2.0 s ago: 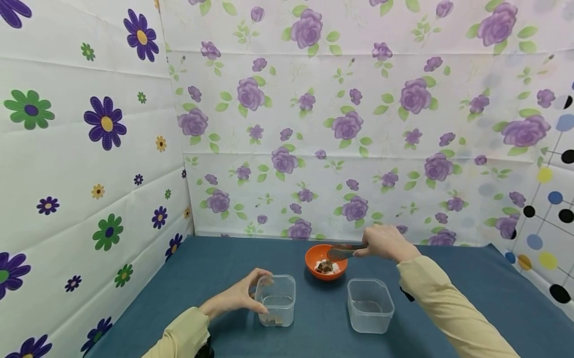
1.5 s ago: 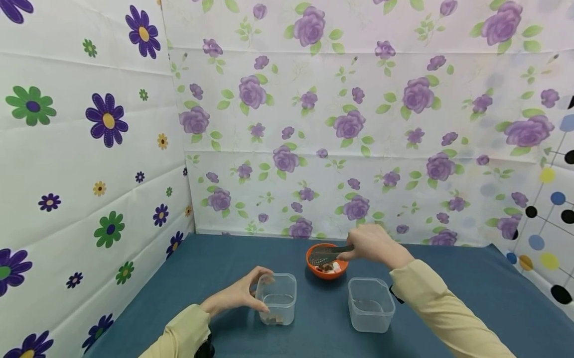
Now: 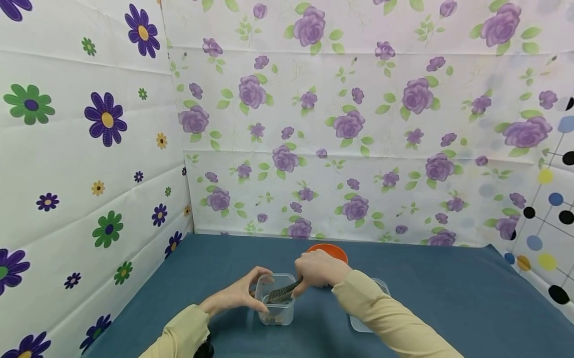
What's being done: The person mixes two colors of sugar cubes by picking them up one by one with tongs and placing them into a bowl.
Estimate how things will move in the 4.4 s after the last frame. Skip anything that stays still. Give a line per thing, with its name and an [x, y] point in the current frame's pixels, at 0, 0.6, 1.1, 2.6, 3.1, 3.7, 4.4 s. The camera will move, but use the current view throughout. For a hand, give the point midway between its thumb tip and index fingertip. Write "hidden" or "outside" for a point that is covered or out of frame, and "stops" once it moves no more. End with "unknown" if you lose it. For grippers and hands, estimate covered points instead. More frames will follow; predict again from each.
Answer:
metal tongs: [285, 291] [285, 293] [284, 292] [299, 275] [319, 256] [333, 251] [348, 249]
brown sugar cube: hidden hidden hidden [282, 289] [300, 268] [316, 262] [333, 260]
right hand: [297, 290] [296, 290] [295, 287] [316, 271] [336, 257] [348, 250] [356, 248]

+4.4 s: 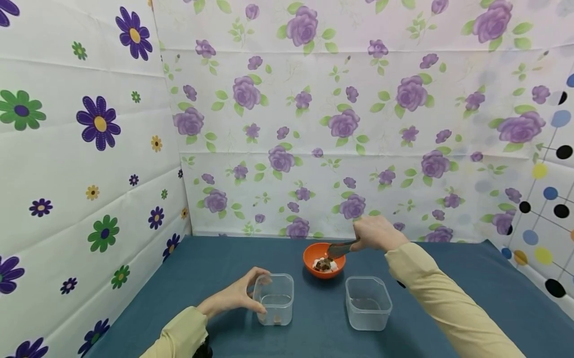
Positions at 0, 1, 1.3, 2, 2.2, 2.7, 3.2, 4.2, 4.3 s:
metal tongs: [344, 248] [333, 248] [318, 252] [291, 279] [286, 285] [278, 292] stops
right hand: [352, 246] [345, 247] [332, 251] [306, 275] [300, 280] [290, 286] [289, 290] stops

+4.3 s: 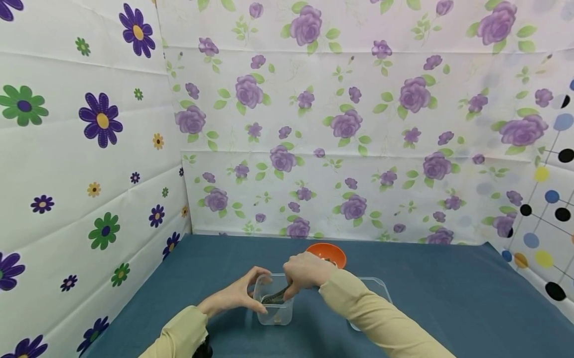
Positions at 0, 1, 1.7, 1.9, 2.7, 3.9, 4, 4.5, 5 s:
metal tongs: [277, 295] [290, 284] [303, 265] [309, 259] [337, 247] [332, 249] [331, 251] [319, 257] [300, 270]
brown sugar cube: hidden [273, 297] [283, 275] [289, 269] [318, 254] hidden hidden hidden hidden
right hand: [289, 292] [307, 276] [321, 266] [328, 261] [351, 249] [345, 249] [344, 250] [335, 256] [317, 270]

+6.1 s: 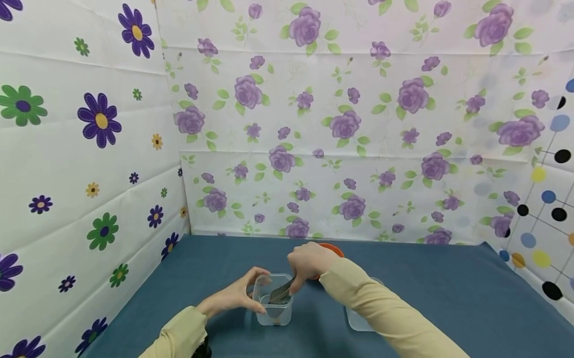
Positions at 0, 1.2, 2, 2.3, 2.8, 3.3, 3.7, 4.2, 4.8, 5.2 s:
metal tongs: [283, 291] [283, 292] [283, 282] [290, 271] [323, 250] [342, 246] [341, 246] [340, 245] [362, 244] [377, 249]
brown sugar cube: [276, 321] hidden [269, 295] [274, 283] [304, 262] [325, 256] hidden hidden hidden hidden
right hand: [295, 284] [291, 286] [295, 277] [304, 269] [335, 250] [354, 247] [352, 249] [352, 249] [373, 251] [385, 258]

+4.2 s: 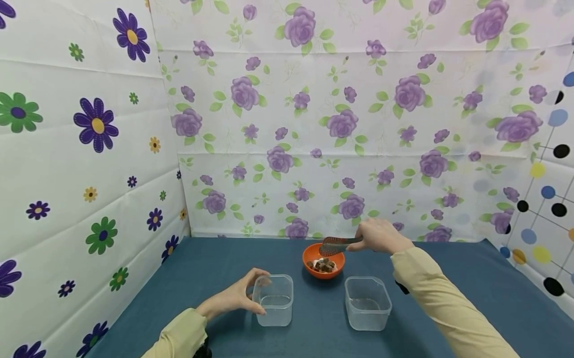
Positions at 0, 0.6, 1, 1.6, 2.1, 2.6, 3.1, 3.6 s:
metal tongs: [339, 245] [361, 243] [376, 248] [395, 251] [396, 259] [394, 262] [393, 265] [393, 267]
right hand: [351, 249] [372, 250] [384, 257] [398, 260] [396, 265] [394, 269] [391, 275] [389, 282]

